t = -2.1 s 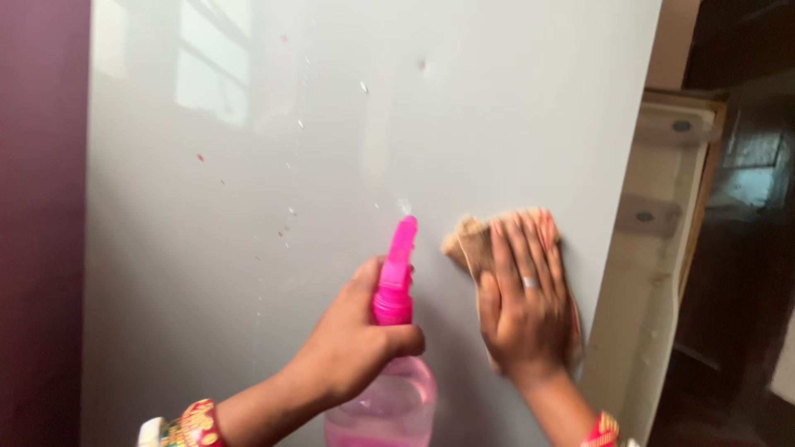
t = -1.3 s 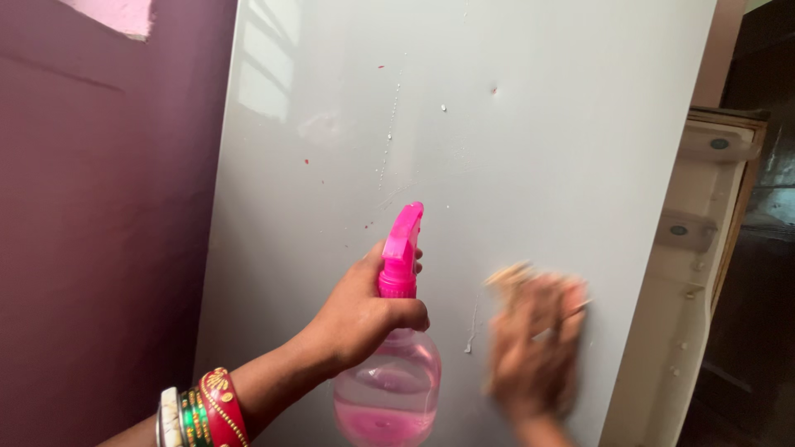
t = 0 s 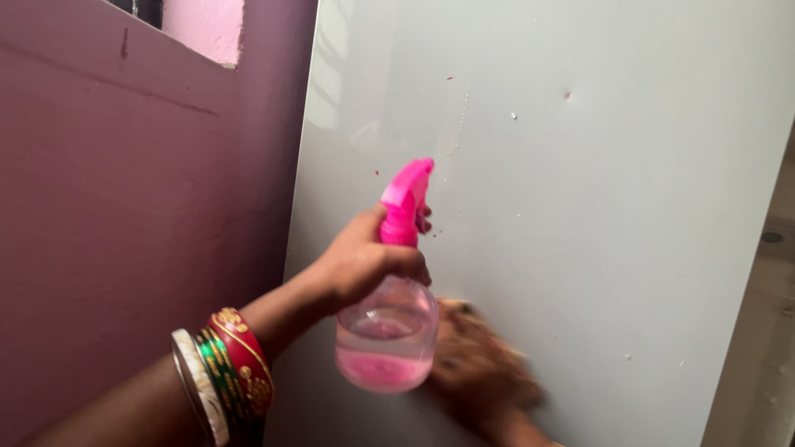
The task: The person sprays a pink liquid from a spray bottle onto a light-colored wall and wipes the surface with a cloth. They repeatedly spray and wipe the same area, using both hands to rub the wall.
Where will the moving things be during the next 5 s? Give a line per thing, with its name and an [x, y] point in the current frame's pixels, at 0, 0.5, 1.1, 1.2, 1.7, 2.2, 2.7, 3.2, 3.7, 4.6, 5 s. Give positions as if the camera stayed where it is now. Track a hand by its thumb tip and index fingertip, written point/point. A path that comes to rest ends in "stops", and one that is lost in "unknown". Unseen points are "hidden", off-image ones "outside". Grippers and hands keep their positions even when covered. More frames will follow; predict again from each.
pink spray bottle: [391, 292] [435, 309] [459, 338] [455, 340] [419, 348] [341, 315] [334, 303] [358, 338] [399, 380] outside outside
tan cleaning cloth: [478, 348] [518, 228] [651, 327] [588, 358] [636, 291] [417, 279] [533, 195] [439, 308] [545, 320] outside [468, 414]
left hand: [420, 268]/[426, 224] [470, 287]/[471, 240] [490, 323]/[481, 265] [482, 326]/[476, 268] [448, 334]/[448, 276] [364, 296]/[376, 246] [359, 280]/[368, 231] [381, 320]/[393, 272] [427, 371]/[431, 310] outside/[459, 429] outside/[457, 443]
right hand: [478, 305]/[476, 269] [474, 227]/[474, 181] [621, 318]/[682, 290] [545, 337]/[588, 301] [614, 273]/[669, 238] [359, 321]/[361, 286] [505, 177]/[530, 138] [394, 319]/[391, 282] [536, 320]/[550, 288] [536, 446]/[573, 416] [461, 434]/[458, 391]

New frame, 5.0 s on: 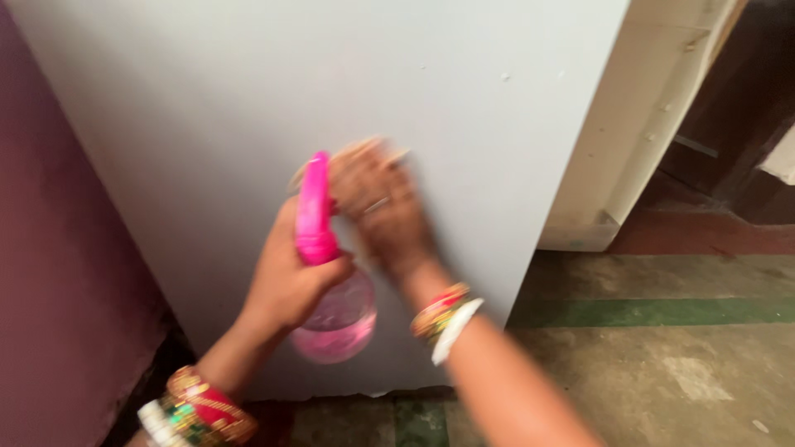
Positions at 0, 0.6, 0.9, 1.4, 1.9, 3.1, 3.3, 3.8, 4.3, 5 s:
pink spray bottle: [327, 276] [336, 265] [343, 266] [433, 226] [444, 231] [353, 213] [350, 209] [355, 220] [343, 215] [326, 213]
tan cleaning cloth: [363, 186] [375, 184] [431, 190] [466, 214] [488, 219] [463, 168] [410, 122] [438, 174] [483, 136] [478, 176]
left hand: [347, 260]/[332, 204] [356, 254]/[332, 191] [364, 255]/[338, 191] [448, 210]/[420, 160] [458, 214]/[433, 161] [375, 199]/[344, 141] [372, 193]/[340, 132] [373, 199]/[346, 145] [359, 195]/[332, 140] [340, 193]/[313, 137]
right hand: [360, 206]/[347, 166] [365, 196]/[359, 166] [410, 194]/[428, 151] [443, 228]/[455, 189] [452, 233]/[468, 191] [436, 176]/[471, 130] [396, 141]/[405, 89] [410, 186]/[421, 141] [459, 136]/[495, 92] [457, 177]/[469, 139]

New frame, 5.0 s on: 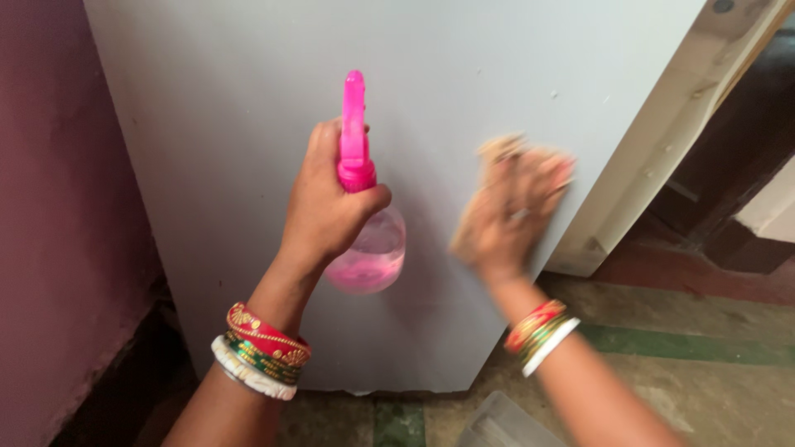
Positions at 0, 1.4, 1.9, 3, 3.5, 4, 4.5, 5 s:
pink spray bottle: [363, 209] [356, 210] [373, 210] outside outside outside outside [439, 96]
tan cleaning cloth: [507, 192] [482, 202] [551, 124] outside outside [586, 6] outside [491, 133]
left hand: [380, 190]/[361, 131] [375, 191]/[359, 126] [394, 193]/[376, 128] outside outside outside outside [486, 58]/outside
right hand: [484, 191]/[506, 156] [452, 195]/[472, 160] [523, 112]/[568, 66] outside outside outside outside [462, 107]/[489, 46]

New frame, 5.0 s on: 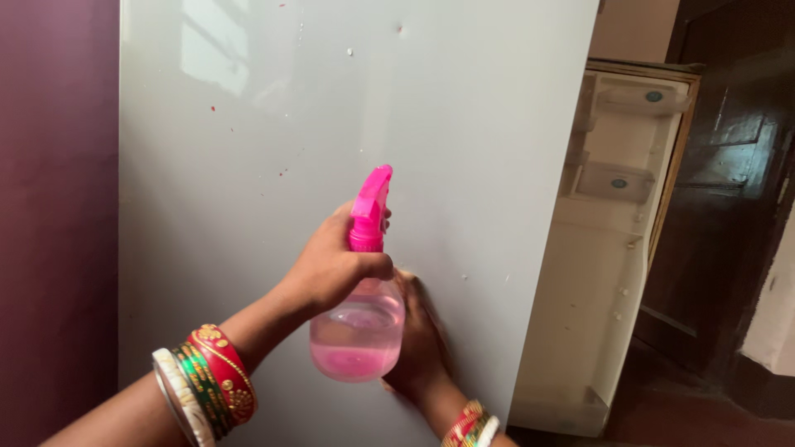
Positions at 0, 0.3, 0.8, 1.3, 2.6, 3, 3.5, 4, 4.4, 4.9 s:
pink spray bottle: [360, 292] [321, 266] [266, 219] [247, 260] outside outside outside outside outside outside
tan cleaning cloth: [417, 310] [477, 222] [350, 179] [451, 230] [450, 426] outside outside outside outside outside
left hand: [388, 267]/[384, 216] [355, 247]/[354, 193] [296, 194]/[297, 147] [299, 243]/[302, 191] outside/[415, 406] outside outside outside outside outside/[395, 438]
right hand: [394, 289]/[405, 248] [465, 216]/[492, 171] [328, 182]/[321, 138] [432, 222]/[452, 181] [450, 432]/[442, 395] outside outside outside outside [440, 430]/[431, 411]

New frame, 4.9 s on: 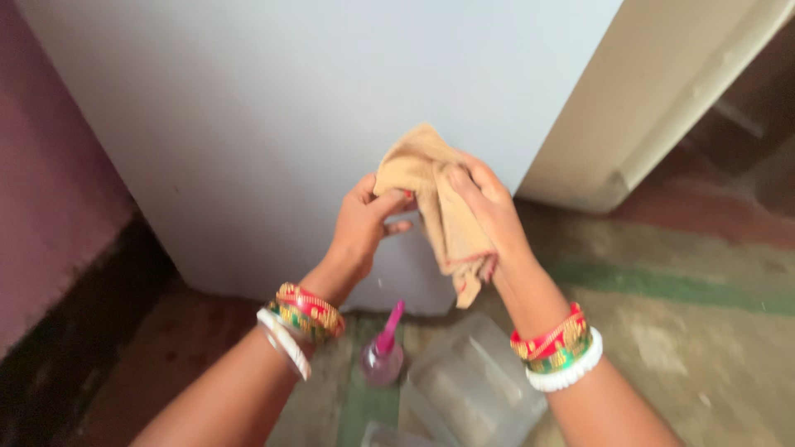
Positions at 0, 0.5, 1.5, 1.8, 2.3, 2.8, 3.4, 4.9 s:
tan cleaning cloth: [441, 201] [462, 203] [387, 224] [417, 224] [434, 228] [434, 238] outside outside
left hand: [400, 194]/[403, 182] [439, 178]/[417, 150] [405, 129]/[403, 137] [403, 125]/[363, 78] [448, 219]/[449, 124] [455, 189]/[445, 196] outside unknown
right hand: [451, 174]/[444, 158] [483, 167]/[474, 153] [430, 213]/[417, 177] [432, 184]/[425, 166] [440, 179]/[453, 155] [460, 172]/[479, 136] [472, 5]/outside unknown

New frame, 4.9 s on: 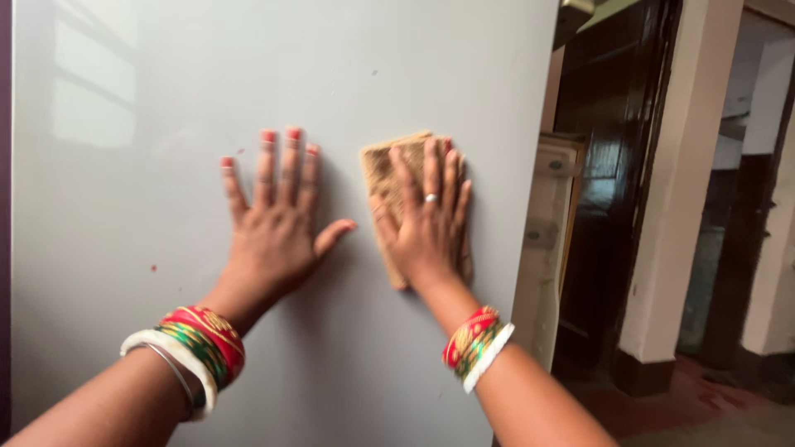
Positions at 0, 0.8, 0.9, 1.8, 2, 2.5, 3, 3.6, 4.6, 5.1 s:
tan cleaning cloth: [410, 205] [441, 169] [465, 194] [472, 231] [446, 264] [381, 213] [232, 176] [420, 224] [460, 164] [471, 250]
left hand: [352, 228]/[307, 152] [340, 215]/[294, 141] [334, 227]/[295, 149] [290, 273]/[238, 196] [297, 276]/[243, 196] [213, 225]/[146, 139] [162, 207]/[104, 114] [327, 194]/[267, 116] [317, 197]/[255, 120] [257, 259]/[213, 179]
right hand: [377, 203]/[398, 153] [404, 164]/[428, 113] [431, 184]/[461, 138] [443, 219]/[471, 176] [420, 246]/[457, 209] [350, 197]/[372, 145] [183, 159]/[188, 92] [389, 220]/[406, 168] [432, 148]/[454, 103] [451, 232]/[485, 199]

